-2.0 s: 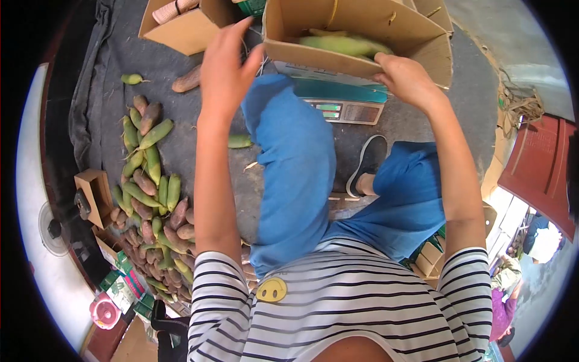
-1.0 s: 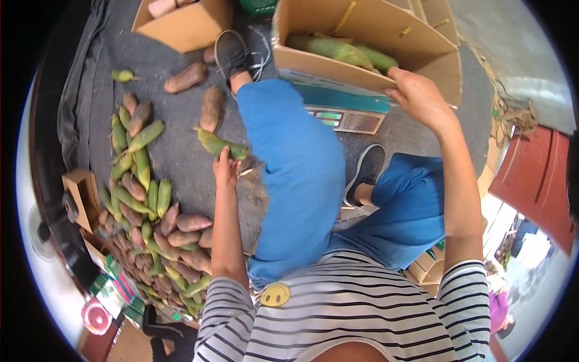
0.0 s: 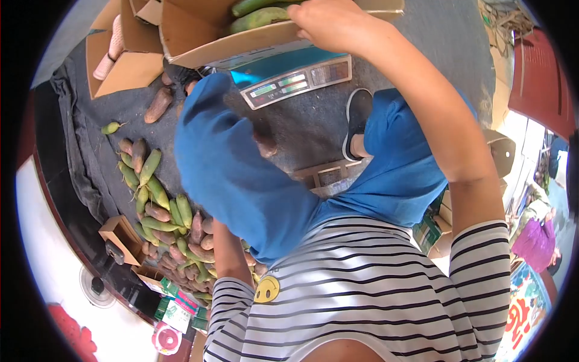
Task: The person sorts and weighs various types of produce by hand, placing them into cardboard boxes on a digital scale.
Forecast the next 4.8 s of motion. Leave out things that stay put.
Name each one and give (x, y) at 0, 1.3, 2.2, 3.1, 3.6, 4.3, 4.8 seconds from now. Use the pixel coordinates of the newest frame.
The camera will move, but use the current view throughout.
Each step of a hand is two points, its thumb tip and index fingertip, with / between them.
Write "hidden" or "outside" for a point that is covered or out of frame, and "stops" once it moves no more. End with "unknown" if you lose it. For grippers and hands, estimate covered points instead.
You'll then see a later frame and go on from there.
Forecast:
cardboard box with green print: (271, 27) (277, 6) (276, 18) (280, 18) (281, 16) (281, 18) (279, 21)
dark reddish-brown radish: (263, 145) (88, 65) (214, 16) stops
left hand: (217, 154)/(218, 157) (127, 37)/(69, 50) (255, 43)/(237, 25) (260, 41)/(255, 21) (260, 43)/(257, 18) (255, 43)/(256, 17) (248, 44)/(253, 18)
right hand: (310, 29)/(308, 27) (305, 33)/(306, 23) (289, 13)/(302, 9) (292, 15)/(285, 11) (285, 17)/(280, 14) (287, 16)/(281, 15) (290, 17)/(284, 16)

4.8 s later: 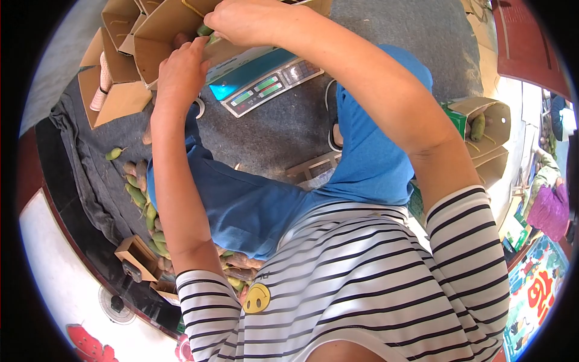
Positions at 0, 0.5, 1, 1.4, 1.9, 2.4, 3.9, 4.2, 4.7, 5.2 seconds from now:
cardboard box with green print: (222, 36) (219, 23) (228, 11) outside (473, 86) (480, 84) stops
cardboard box with green print: hidden hidden outside outside outside outside (386, 7) outside (200, 33) (204, 25)
left hand: (204, 62)/(203, 39) (212, 55)/(208, 42) (219, 56)/(213, 51) (326, 11)/(332, 5) (309, 26)/(314, 12) (274, 88)/(270, 63) (252, 100)/(240, 84) (273, 108)/(262, 92) (276, 116)/(264, 100) (119, 125)/(111, 113)
right hand: (228, 31)/(226, 31) outside outside outside (486, 108)/(485, 113) (425, 6)/outside (383, 35)/(384, 29) (369, 18)/(366, 7) (239, 48)/(224, 35) (235, 48)/(233, 40)

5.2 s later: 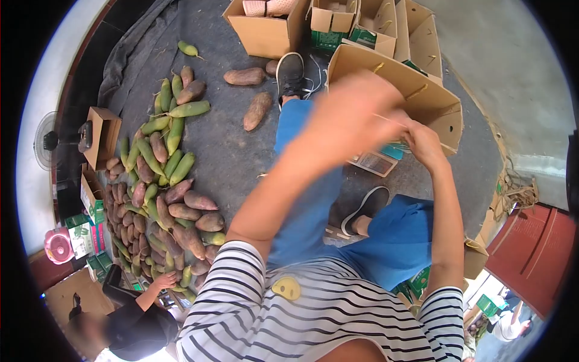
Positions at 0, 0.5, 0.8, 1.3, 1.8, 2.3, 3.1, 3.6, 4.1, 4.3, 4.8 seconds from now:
cardboard box with green print: (403, 100) (382, 95) (384, 93) (397, 102) (414, 111) (411, 115) (399, 116) (367, 107) stops
tan-brown radish: (257, 110) (258, 107) (263, 107) (283, 77) (388, 118) (388, 118) hidden hidden hidden hidden hidden
stubby brown radish: (210, 222) (210, 222) (210, 222) (210, 222) (210, 222) (210, 222) (210, 222) (210, 222) (217, 223) (216, 219) (229, 171)
left hand: (399, 119)/(392, 98) (257, 124)/(240, 110) (265, 123)/(250, 110) (289, 100)/(274, 80) (404, 99)/(400, 81) (245, 208)/(243, 204) (248, 232)/(245, 230) (212, 230)/(202, 229) (208, 216)/(207, 225) (209, 214)/(206, 228) (238, 166)/(225, 166)
right hand: (404, 134)/(407, 130) (402, 132)/(405, 127) (403, 130)/(403, 124) (405, 135)/(408, 131) (409, 134)/(407, 131) (408, 137)/(407, 125) (403, 138)/(403, 129) (390, 136)/(393, 127) (391, 130)/(394, 125) stops

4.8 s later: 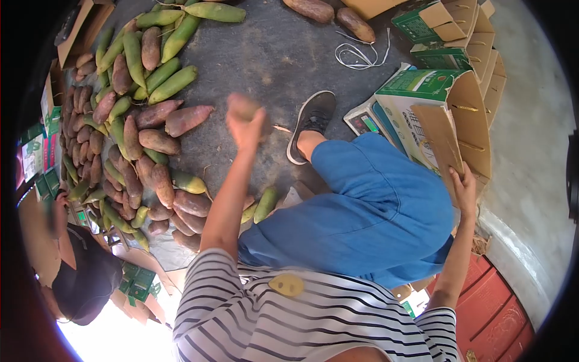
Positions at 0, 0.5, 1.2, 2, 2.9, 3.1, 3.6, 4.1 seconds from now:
stubby brown radish: (246, 112) (348, 60) stops
pointed purple-pink radish: (188, 119) (190, 117) (297, 79) (329, 82) stops
orange-pink radish: (163, 186) (163, 186) (163, 186) (270, 114) (263, 89) stops
dark purple radish: (194, 203) (194, 203) (194, 203) (194, 203) (198, 194) (206, 182) (271, 94) (289, 48)
left hand: (260, 110)/(241, 102) (194, 127)/(186, 103) (261, 99)/(242, 90) (219, 140)/(207, 136) (195, 180)/(188, 190) (200, 170)/(201, 180) (254, 95)/(247, 94) (198, 206)/(196, 217)

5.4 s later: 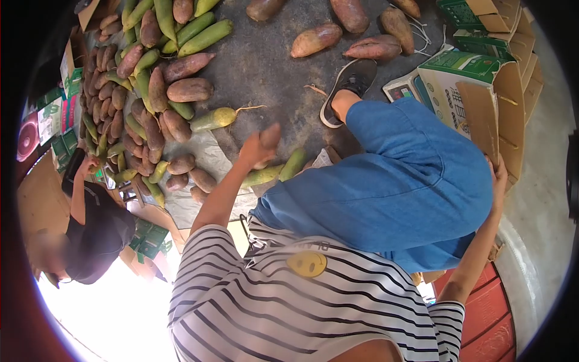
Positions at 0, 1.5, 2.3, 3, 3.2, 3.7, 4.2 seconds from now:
brown radish: (268, 140) outside stops
plump brown radish: (189, 90) (192, 90) (278, 27) outside stops
tapered brown radish: (157, 90) (157, 90) (157, 90) (179, 88) (225, 56) (320, 32) (320, 32)
long purple radish: (188, 66) (188, 66) (188, 66) (188, 66) (188, 66) (178, 74) (187, 79)
left hand: (273, 154)/(260, 134) (183, 89)/(174, 102) (200, 51)/(196, 53) (186, 82)/(176, 96) (231, 58)/(229, 61) (207, 78)/(198, 66) (216, 82)/(210, 74)

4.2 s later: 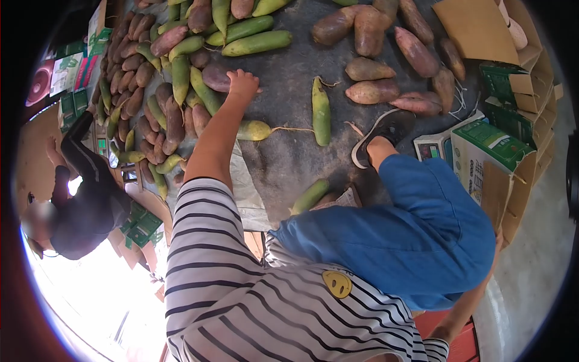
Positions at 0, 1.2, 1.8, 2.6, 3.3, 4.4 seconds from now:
cardboard box with green print: (495, 174) (492, 172) (492, 179) (492, 175) (495, 173) (499, 209)
long purple radish: (226, 80) (332, 59) (332, 59) (332, 59) (332, 59) hidden
smooth green radish: (258, 43) (250, 56) (346, 70) (436, 86) stops
green-yellow radish with long root: (251, 130) (251, 130) (251, 130) (288, 108) (397, 47) (397, 47)
left hand: (258, 92)/(253, 82) (280, 61)/(284, 51) (370, 96)/(359, 56) (295, 122)/(282, 99) (228, 105)/(222, 113) (251, 98)/(247, 89)

